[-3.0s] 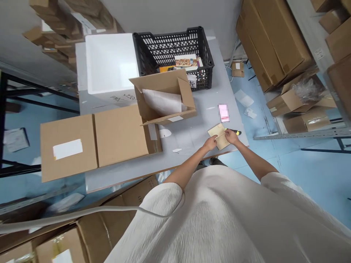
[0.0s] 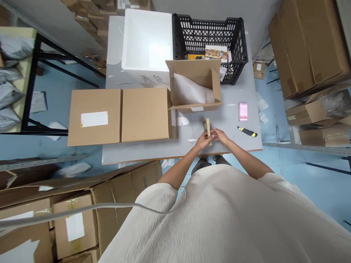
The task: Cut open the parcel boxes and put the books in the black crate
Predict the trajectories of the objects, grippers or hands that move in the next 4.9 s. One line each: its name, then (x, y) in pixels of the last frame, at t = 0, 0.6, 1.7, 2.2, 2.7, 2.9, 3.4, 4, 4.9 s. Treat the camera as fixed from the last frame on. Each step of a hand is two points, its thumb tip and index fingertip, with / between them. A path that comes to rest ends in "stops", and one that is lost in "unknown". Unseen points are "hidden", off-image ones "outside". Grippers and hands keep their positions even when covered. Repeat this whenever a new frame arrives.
tan book with colorful cover design: (208, 130) (214, 129) (217, 127) (219, 124) (230, 100) (224, 89) (205, 64) (197, 62) (192, 56)
left hand: (212, 136)/(209, 131) (208, 130)/(209, 128) (213, 127)/(212, 126) (216, 127)/(212, 123) (224, 121)/(218, 109) (218, 106)/(211, 96) (194, 77)/(192, 70) (180, 63)/(181, 56) (175, 89)/(172, 88)
right hand: (212, 128)/(211, 132) (218, 130)/(221, 130) (224, 133)/(225, 124) (230, 133)/(228, 132) (243, 115)/(238, 111) (238, 100)/(235, 97) (214, 72)/(216, 73) (207, 62)/(209, 60) (222, 88)/(220, 92)

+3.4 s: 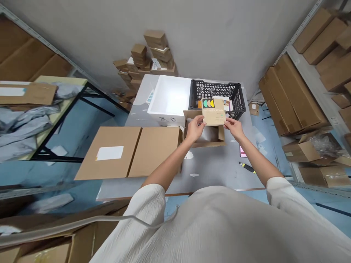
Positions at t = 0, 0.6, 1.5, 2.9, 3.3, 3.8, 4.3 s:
tan book with colorful cover design: (213, 113) (207, 109) (204, 105) stops
open cardboard box with white padding: (207, 131) (207, 131) (205, 130) (214, 125) (182, 118) (95, 134) (92, 161)
left hand: (206, 123)/(204, 118) (195, 111)/(196, 107) (188, 129)/(186, 128) (184, 147)/(180, 136) (129, 148)/(132, 136) outside outside
right hand: (222, 121)/(223, 120) (215, 111)/(217, 109) (226, 129)/(224, 131) (255, 141)/(242, 133) (214, 135)/(206, 128) (106, 132)/(110, 132) (102, 127)/(105, 127)

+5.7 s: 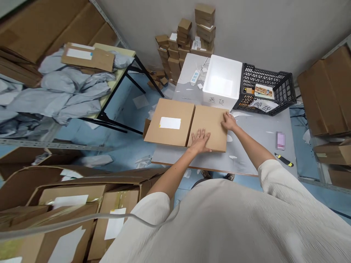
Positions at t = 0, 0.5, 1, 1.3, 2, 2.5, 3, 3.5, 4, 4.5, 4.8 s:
narrow taped cardboard parcel: (209, 129) (211, 130) (235, 138) (237, 140) (241, 143) (243, 140) (245, 133) (246, 137) (246, 140) (246, 133) (241, 137)
left hand: (211, 152)/(210, 133) (208, 154)/(212, 136) (214, 149)/(219, 133) (217, 140)/(215, 127) (222, 132)/(216, 124) (224, 124)/(218, 118) (221, 125)/(219, 125) (220, 136)/(218, 125) (225, 131)/(221, 125) (224, 134)/(217, 123) (218, 139)/(216, 134)
right hand: (220, 123)/(222, 114) (225, 120)/(228, 113) (255, 133)/(258, 136) (256, 139)/(257, 137) (260, 139)/(261, 134) (264, 132)/(265, 129) (270, 132)/(264, 132) (268, 141)/(266, 133) (264, 138)/(262, 134) (263, 140)/(266, 131) (260, 144)/(260, 141)

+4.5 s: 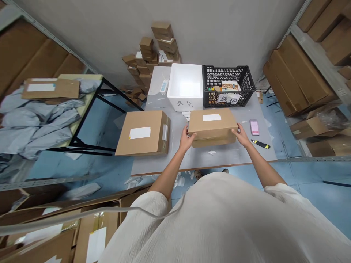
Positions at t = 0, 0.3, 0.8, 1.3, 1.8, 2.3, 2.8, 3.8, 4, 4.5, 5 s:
narrow taped cardboard parcel: (213, 126) (213, 131) (213, 134) (215, 137) (215, 128) (214, 127) (215, 128) (215, 130) (215, 130) stops
left hand: (195, 132)/(187, 124) (193, 138)/(191, 135) (195, 137)/(192, 132) (198, 130)/(192, 124) (196, 122)/(193, 118) (192, 131)/(190, 130) (198, 127)/(191, 118) unknown
right hand: (231, 130)/(235, 121) (233, 134)/(235, 132) (232, 132)/(234, 129) (231, 129)/(234, 126) (236, 120)/(236, 118) (236, 125)/(235, 126) (232, 126)/(239, 118) (233, 126)/(236, 123) (233, 131)/(236, 132) (235, 142)/(236, 142) (233, 139)/(235, 133)

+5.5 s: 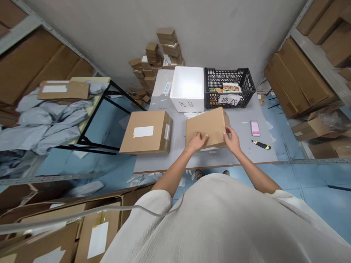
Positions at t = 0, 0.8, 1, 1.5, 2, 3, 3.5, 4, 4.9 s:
narrow taped cardboard parcel: (208, 129) (190, 128) (194, 128) (210, 126) (200, 128) (213, 138) (216, 133) (217, 126) (218, 129)
left hand: (208, 135)/(205, 136) (179, 133)/(183, 127) (183, 132)/(187, 127) (201, 131)/(204, 125) (193, 128)/(188, 122) (195, 135)/(191, 130) (194, 119)/(190, 116) (195, 126)/(192, 123) (211, 136)/(214, 131)
right hand: (223, 132)/(224, 127) (198, 133)/(202, 122) (202, 132)/(206, 120) (217, 131)/(221, 120) (217, 134)/(219, 129) (231, 132)/(235, 128) (235, 120)/(240, 117) (240, 124)/(240, 125) (251, 131)/(252, 129)

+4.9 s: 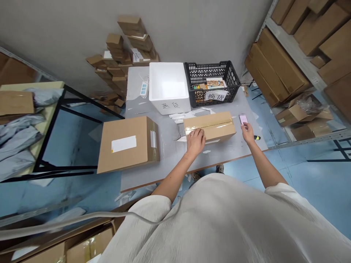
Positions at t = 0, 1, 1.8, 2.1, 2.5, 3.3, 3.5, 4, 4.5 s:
black and yellow utility knife: (257, 137) (248, 135) (251, 129) (242, 113) (212, 119) (196, 127) (196, 128) (195, 129) (200, 127)
left hand: (204, 137)/(206, 131) (204, 133)/(200, 127) (202, 135)/(201, 129) (203, 136)/(204, 132) stops
right hand: (241, 125)/(242, 123) (250, 139)/(248, 136) (248, 128)/(249, 128) (239, 114)/(239, 116) (214, 122)/(212, 121) (200, 127)/(200, 127) (200, 127)/(200, 128) (200, 128)/(201, 129) (206, 127)/(206, 127)

